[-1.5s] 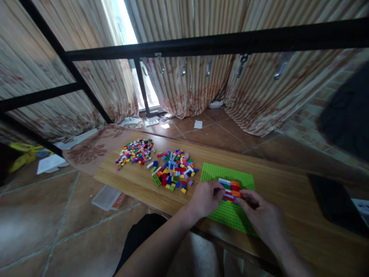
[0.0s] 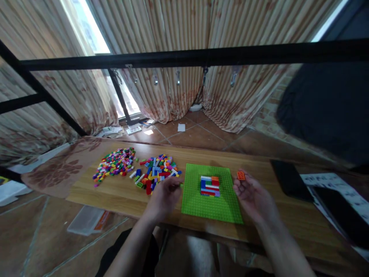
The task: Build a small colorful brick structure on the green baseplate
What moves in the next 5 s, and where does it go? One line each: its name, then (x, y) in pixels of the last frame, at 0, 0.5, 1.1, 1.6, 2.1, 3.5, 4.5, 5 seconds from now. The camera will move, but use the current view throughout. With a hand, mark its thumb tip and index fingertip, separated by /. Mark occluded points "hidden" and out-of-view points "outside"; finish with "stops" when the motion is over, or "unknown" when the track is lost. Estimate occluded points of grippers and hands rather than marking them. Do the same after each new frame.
orange square brick: (242, 175) (231, 182) (229, 183) (223, 185) (220, 184) (224, 184) (222, 192) (224, 191)
lime green brick: (180, 185) (206, 179) (210, 179) (210, 179) (209, 179) (216, 186) stops
left hand: (179, 188)/(182, 183) (203, 185)/(209, 177) (209, 183)/(212, 176) (208, 184)/(210, 177) (209, 181)/(210, 177) (212, 188)/(210, 189) (213, 185)/(212, 191) (212, 183)/(211, 190)
right hand: (243, 177)/(241, 173) (233, 181)/(231, 179) (231, 182)/(228, 180) (225, 187)/(224, 181) (221, 186)/(218, 182) (225, 183)/(224, 181) (226, 191)/(218, 190) (227, 189)/(221, 188)

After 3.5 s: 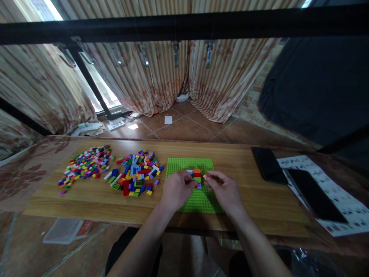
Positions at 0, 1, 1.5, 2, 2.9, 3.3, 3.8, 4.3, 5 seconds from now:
orange square brick: (205, 177) (203, 186) (205, 184) (203, 182) (199, 183) stops
left hand: (193, 182)/(192, 183) (194, 180)/(194, 185) (193, 177)/(192, 184) (194, 177)/(194, 183) (193, 182)/(194, 184) (194, 181)/(194, 183) (175, 170)/(180, 174) (164, 176)/(170, 175) (107, 179)/(112, 172)
right hand: (205, 176)/(205, 173) (206, 184)/(200, 183) (208, 182)/(202, 181) (205, 184)/(202, 181) (201, 185)/(199, 185) (201, 181)/(201, 182) (212, 171)/(211, 172) (185, 187)/(191, 168) (189, 187)/(193, 171)

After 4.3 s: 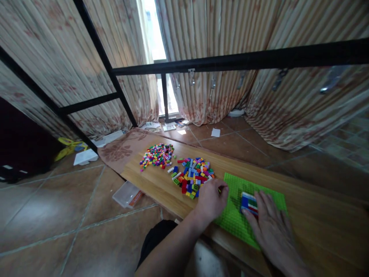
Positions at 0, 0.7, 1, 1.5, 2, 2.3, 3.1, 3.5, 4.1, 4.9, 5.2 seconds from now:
long red brick: hidden hidden hidden hidden (212, 173) (241, 189) (258, 195) (260, 198) (264, 205) (264, 204) (260, 202)
left hand: (227, 189)/(231, 191) (172, 170)/(176, 166) (188, 173)/(192, 169) (199, 178)/(202, 177) (212, 177)/(212, 177) (237, 192)/(242, 192) (249, 193)/(260, 196) (258, 201)/(263, 200) (252, 204)/(263, 206) (257, 204)/(263, 208) (255, 206)/(263, 207)
right hand: (246, 211)/(256, 193) (250, 213)/(256, 197) (256, 211)/(259, 198) (265, 207)/(264, 198) (295, 205)/(285, 198) (295, 205)/(284, 199) (294, 206)/(279, 201) (294, 207)/(280, 202) (276, 211)/(271, 199) (266, 209)/(261, 198) (264, 209)/(260, 199)

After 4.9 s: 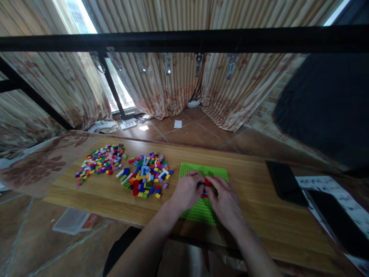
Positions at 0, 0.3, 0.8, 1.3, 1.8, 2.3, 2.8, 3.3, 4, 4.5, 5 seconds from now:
long light blue brick: hidden hidden hidden hidden hidden hidden hidden (186, 176) (200, 182) stops
left hand: (203, 185)/(208, 187) (202, 188)/(208, 186) (193, 183)/(197, 181) (146, 167)/(150, 165) (140, 171)/(142, 171) (143, 172)/(143, 173) (141, 168)/(140, 171) (186, 175)/(185, 178) (190, 178)/(193, 179) (197, 179)/(196, 173) (200, 180)/(197, 173)
right hand: (209, 187)/(207, 178) (209, 187)/(207, 179) (208, 188)/(208, 180) (206, 187)/(206, 179) (206, 187)/(206, 178) (206, 187)/(205, 179) (207, 186)/(205, 178) (215, 181)/(214, 173) (200, 189)/(201, 173) (203, 189)/(202, 174) (203, 188)/(203, 174)

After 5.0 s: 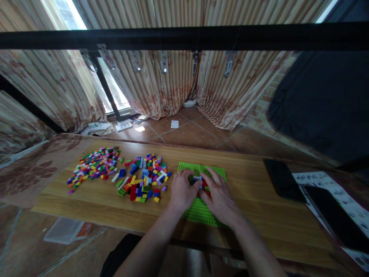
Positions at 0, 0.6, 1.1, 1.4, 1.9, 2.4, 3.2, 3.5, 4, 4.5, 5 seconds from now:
left hand: (198, 181)/(194, 174) (200, 182)/(196, 176) (198, 180)/(196, 176) (188, 177)/(193, 175) (189, 182)/(193, 177) (189, 182)/(196, 180) (143, 168)/(144, 165) (145, 167)/(143, 166) (140, 168)/(141, 169) (138, 165)/(143, 166) (145, 169)/(148, 167)
right hand: (202, 189)/(200, 175) (201, 190)/(200, 175) (203, 190)/(204, 174) (212, 182)/(211, 173) (205, 186)/(205, 175) (199, 192)/(199, 176) stops

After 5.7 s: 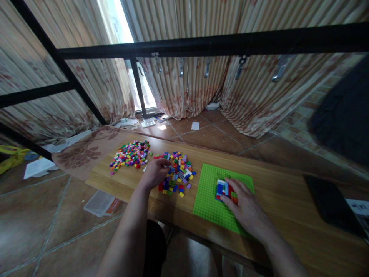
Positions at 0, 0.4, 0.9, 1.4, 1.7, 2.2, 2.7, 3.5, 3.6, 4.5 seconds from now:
pale pink brick: hidden hidden hidden hidden hidden (184, 160) (219, 182) (221, 182) stops
left hand: (169, 168)/(173, 166) (171, 177)/(175, 173) (172, 179)/(176, 175) (173, 181)/(177, 174) (173, 179)/(176, 173) (183, 173)/(188, 168) (218, 188)/(224, 180) (222, 189)/(228, 183) (222, 189)/(227, 182) (222, 188)/(230, 185)
right hand: (224, 195)/(224, 179) (224, 196)/(224, 179) (226, 199)/(226, 179) (226, 199)/(226, 179) (226, 199)/(226, 179) (227, 199)/(226, 180) (226, 199)/(226, 179) (227, 199)/(224, 180) (226, 199)/(224, 182) (229, 200)/(226, 184)

